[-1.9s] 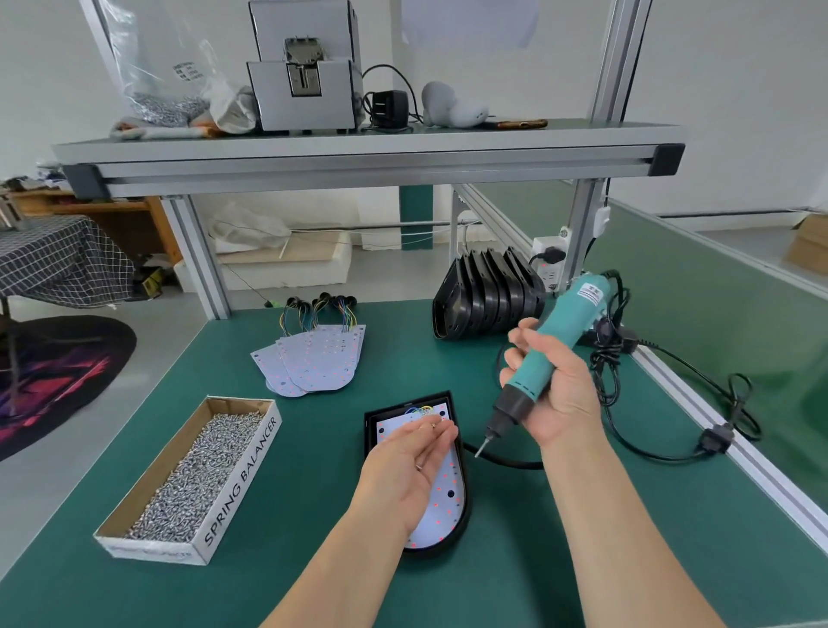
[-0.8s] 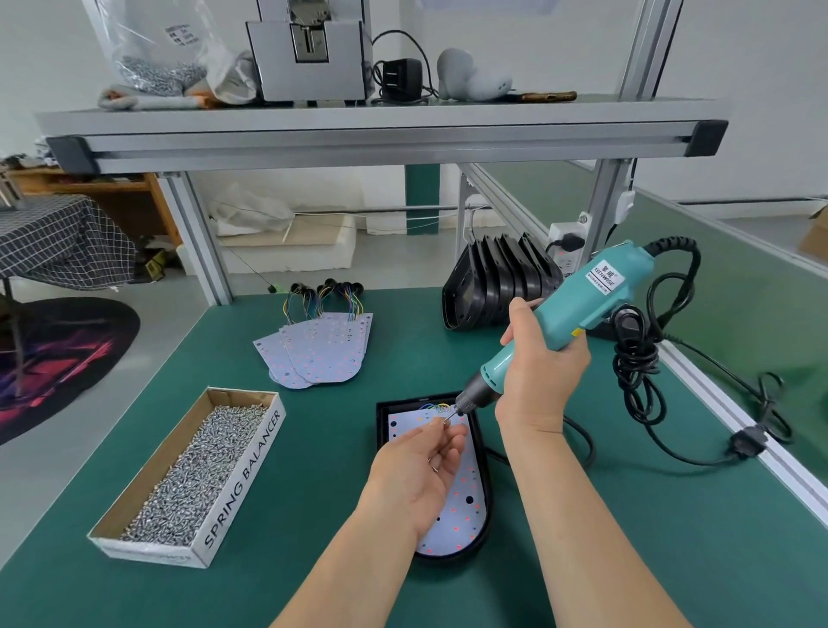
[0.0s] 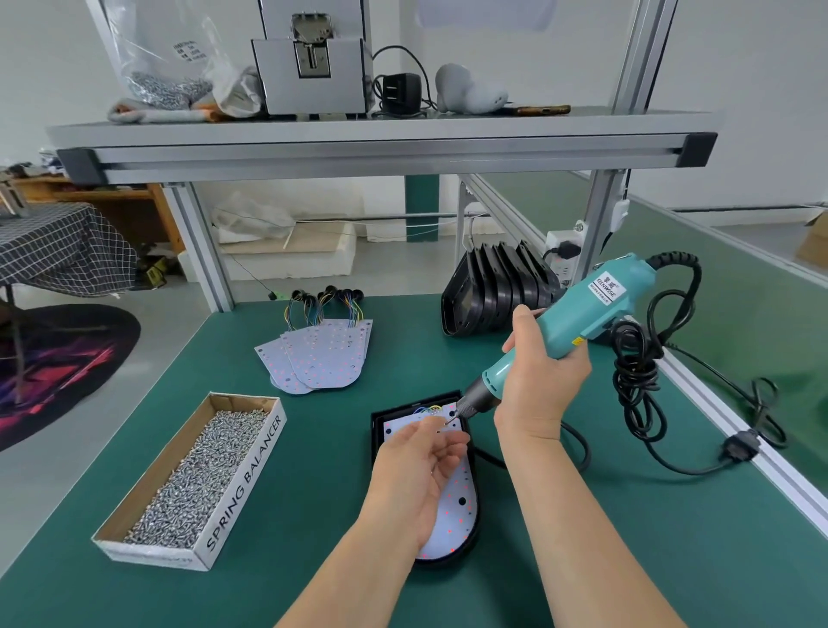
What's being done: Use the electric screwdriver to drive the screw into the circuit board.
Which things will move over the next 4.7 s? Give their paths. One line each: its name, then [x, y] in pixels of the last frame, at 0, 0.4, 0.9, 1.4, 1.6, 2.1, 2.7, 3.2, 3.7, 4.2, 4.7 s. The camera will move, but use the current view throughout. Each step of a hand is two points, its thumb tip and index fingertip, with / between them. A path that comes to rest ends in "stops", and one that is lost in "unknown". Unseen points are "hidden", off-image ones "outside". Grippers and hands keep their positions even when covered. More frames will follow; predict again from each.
teal electric screwdriver: [564, 329] [555, 317] [535, 327] [513, 327] [496, 326] [592, 317] [606, 374] [607, 402] [617, 408] [622, 408] [627, 409]
black casing with circuit board fitted: [449, 487] [445, 483] [449, 480] [448, 479] [450, 479] [448, 484] [424, 485] stops
small silver screw: [444, 423] [467, 423] [469, 427] hidden hidden hidden hidden hidden hidden hidden hidden
left hand: [435, 421]/[447, 421] [461, 444]/[441, 441] [460, 443]/[445, 441] [460, 442]/[448, 430] [459, 442]/[450, 431] [458, 445]/[448, 445] [424, 458]/[437, 452] [432, 499]/[446, 475] [436, 482]/[440, 486] [439, 485]/[445, 481] [437, 487]/[439, 487]
right hand: [523, 311]/[530, 323] [514, 303]/[522, 315] [496, 316]/[503, 330] [476, 323]/[488, 344] [463, 324]/[485, 347] [552, 292]/[559, 309] [566, 348]/[571, 362] [565, 373]/[569, 388] [579, 377]/[581, 392] [583, 380]/[579, 399] [586, 377]/[583, 398]

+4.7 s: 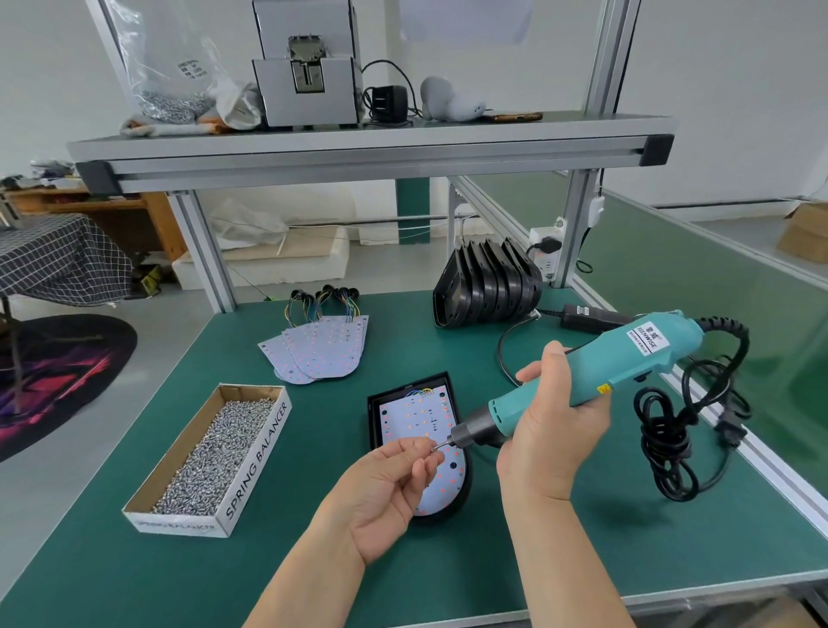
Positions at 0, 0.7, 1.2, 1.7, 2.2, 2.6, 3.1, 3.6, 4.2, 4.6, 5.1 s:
teal electric screwdriver: [589, 372] [588, 366] [570, 347] [496, 360] [484, 360] [479, 360] [566, 365] [563, 386] [565, 390] [563, 387] [564, 383]
small silver screw: [433, 449] [438, 445] [443, 445] [438, 480] [438, 478] [437, 480] hidden hidden hidden hidden hidden
small silver screw: hidden hidden hidden hidden hidden hidden hidden [376, 447] [404, 448] [408, 450] [413, 451]
left hand: [431, 452]/[433, 452] [437, 444]/[431, 447] [360, 416]/[352, 454] [423, 435]/[390, 437] [422, 436]/[392, 437] [424, 434]/[397, 439] [351, 428]/[358, 443] [369, 438]/[368, 444] [401, 470]/[409, 457] [402, 468]/[407, 451] [412, 463]/[408, 451]
right hand: [555, 346]/[553, 365] [553, 344]/[554, 359] [534, 329]/[538, 345] [460, 350]/[469, 368] [449, 354]/[469, 375] [443, 359]/[459, 377] [521, 340]/[532, 353] [541, 352]/[538, 371] [541, 355]/[532, 377] [537, 355]/[529, 377] [538, 356]/[537, 374]

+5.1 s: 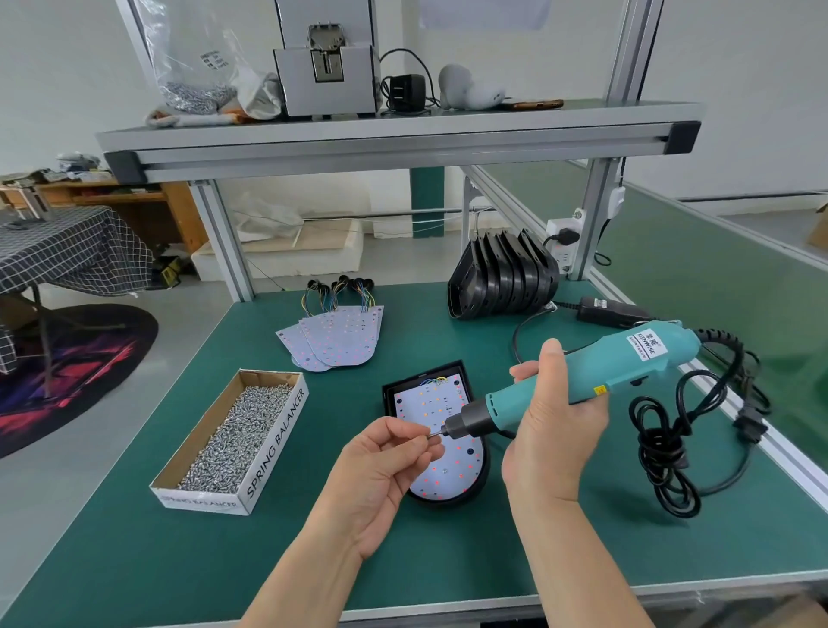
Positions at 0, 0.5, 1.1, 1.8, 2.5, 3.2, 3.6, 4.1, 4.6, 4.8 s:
teal electric screwdriver: [582, 372] [550, 307] [472, 294] [457, 292] [448, 295] [556, 275] [507, 246] [649, 361] [645, 378] [663, 389]
black casing with circuit board fitted: [437, 436] [437, 438] [455, 448] [454, 448] [451, 448] [446, 438] [445, 440] [441, 427] [401, 402] [377, 403]
small silver screw: [428, 436] [430, 392] [419, 395] [419, 393] hidden hidden hidden hidden hidden hidden
left hand: [427, 448]/[424, 436] [418, 411]/[385, 412] [438, 417]/[430, 401] [439, 417]/[432, 399] [442, 415]/[431, 397] [430, 422]/[429, 411] [430, 418]/[427, 412] [423, 412]/[424, 404] [383, 388]/[388, 386] [362, 391]/[375, 393]
right hand: [556, 344]/[554, 362] [528, 283]/[532, 301] [447, 288]/[458, 304] [429, 288]/[444, 305] [420, 294]/[436, 309] [513, 261]/[524, 280] [438, 270]/[470, 271] [620, 336]/[642, 346] [616, 350]/[662, 352] [631, 350]/[687, 360]

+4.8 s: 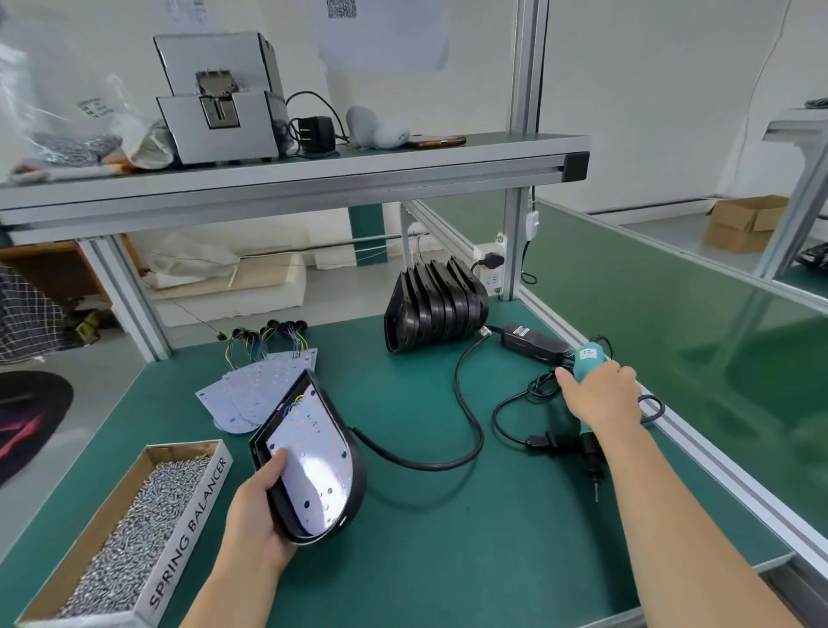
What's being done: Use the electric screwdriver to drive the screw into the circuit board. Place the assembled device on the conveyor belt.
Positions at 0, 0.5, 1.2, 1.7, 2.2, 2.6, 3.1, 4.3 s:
black casing with circuit board fitted: [310, 460] [315, 458] [355, 470] [384, 445] hidden hidden hidden outside
left hand: [290, 450]/[308, 449] [297, 450]/[308, 445] [326, 440]/[330, 438] [304, 435]/[328, 434] unknown
right hand: [559, 368]/[611, 370] [452, 391]/[472, 372] [375, 472]/[374, 451] [409, 452]/[407, 437] unknown

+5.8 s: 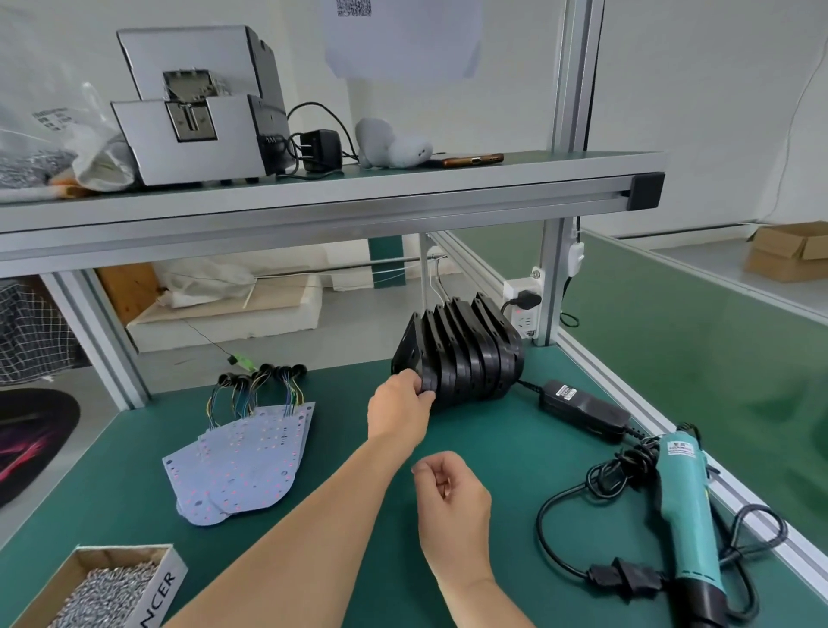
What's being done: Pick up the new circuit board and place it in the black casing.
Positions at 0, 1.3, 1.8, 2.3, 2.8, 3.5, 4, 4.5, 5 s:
empty black casing: [411, 359] [370, 542] [368, 544] [366, 546] [371, 588] outside stops
white LED circuit board with cable: [267, 456] [276, 455] [271, 452] [219, 475] [287, 540] outside outside [302, 459] [181, 594]
white LED circuit board with cable: hidden hidden hidden hidden [228, 483] [228, 483] [228, 483] [235, 529] [249, 627]
left hand: [424, 388]/[416, 395] [301, 435]/[244, 433] [283, 466]/[241, 442] [225, 463]/[258, 399] [287, 605]/[311, 453] outside/[282, 524] outside [114, 515]/[167, 444] [168, 552]/[217, 530]
right hand: [422, 467]/[416, 485] [403, 495]/[399, 463] [403, 499]/[397, 465] [402, 497]/[396, 465] [411, 528]/[406, 501] [365, 533]/[352, 532] unknown

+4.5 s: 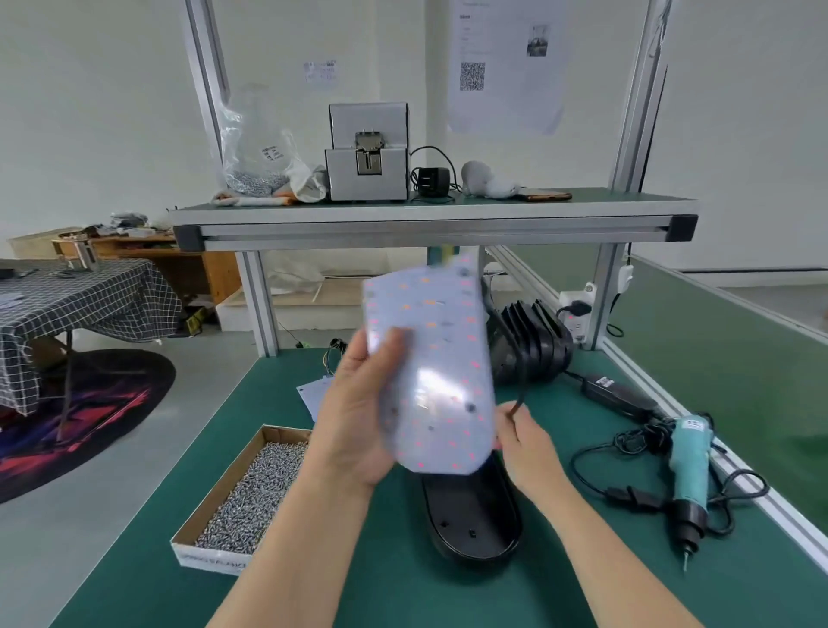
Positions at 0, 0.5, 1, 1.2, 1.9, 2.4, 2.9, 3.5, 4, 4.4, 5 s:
empty black casing: [471, 508] [471, 508] [471, 508] [471, 508] [471, 508] [471, 508] [471, 508] [471, 508] [563, 468] [536, 439] [583, 449]
white LED circuit board with cable: [431, 369] [360, 432] [374, 440] [372, 440] [401, 452] [404, 461] [412, 463] [453, 472] [448, 477] [409, 455] [418, 455]
white LED circuit board with cable: [392, 401] [429, 417] [437, 415] [437, 415] [437, 415] [437, 415] [437, 415] [437, 415] [437, 415] [437, 415] hidden
left hand: [414, 333]/[419, 317] [343, 416]/[367, 413] [358, 423]/[381, 420] [356, 424]/[375, 426] [382, 432]/[401, 426] [386, 443]/[407, 443] [392, 446]/[412, 442] [419, 456]/[434, 455] [420, 455]/[436, 457] [376, 418]/[409, 419] [388, 404]/[419, 398]
right hand: [497, 412]/[488, 422] [523, 325]/[524, 324] [518, 342]/[516, 339] [498, 365]/[498, 368] [592, 279]/[588, 276] [569, 271]/[566, 270] [560, 281]/[558, 278] [534, 295]/[529, 294] [559, 315]/[552, 316] [589, 245]/[580, 240] [535, 247]/[532, 236]

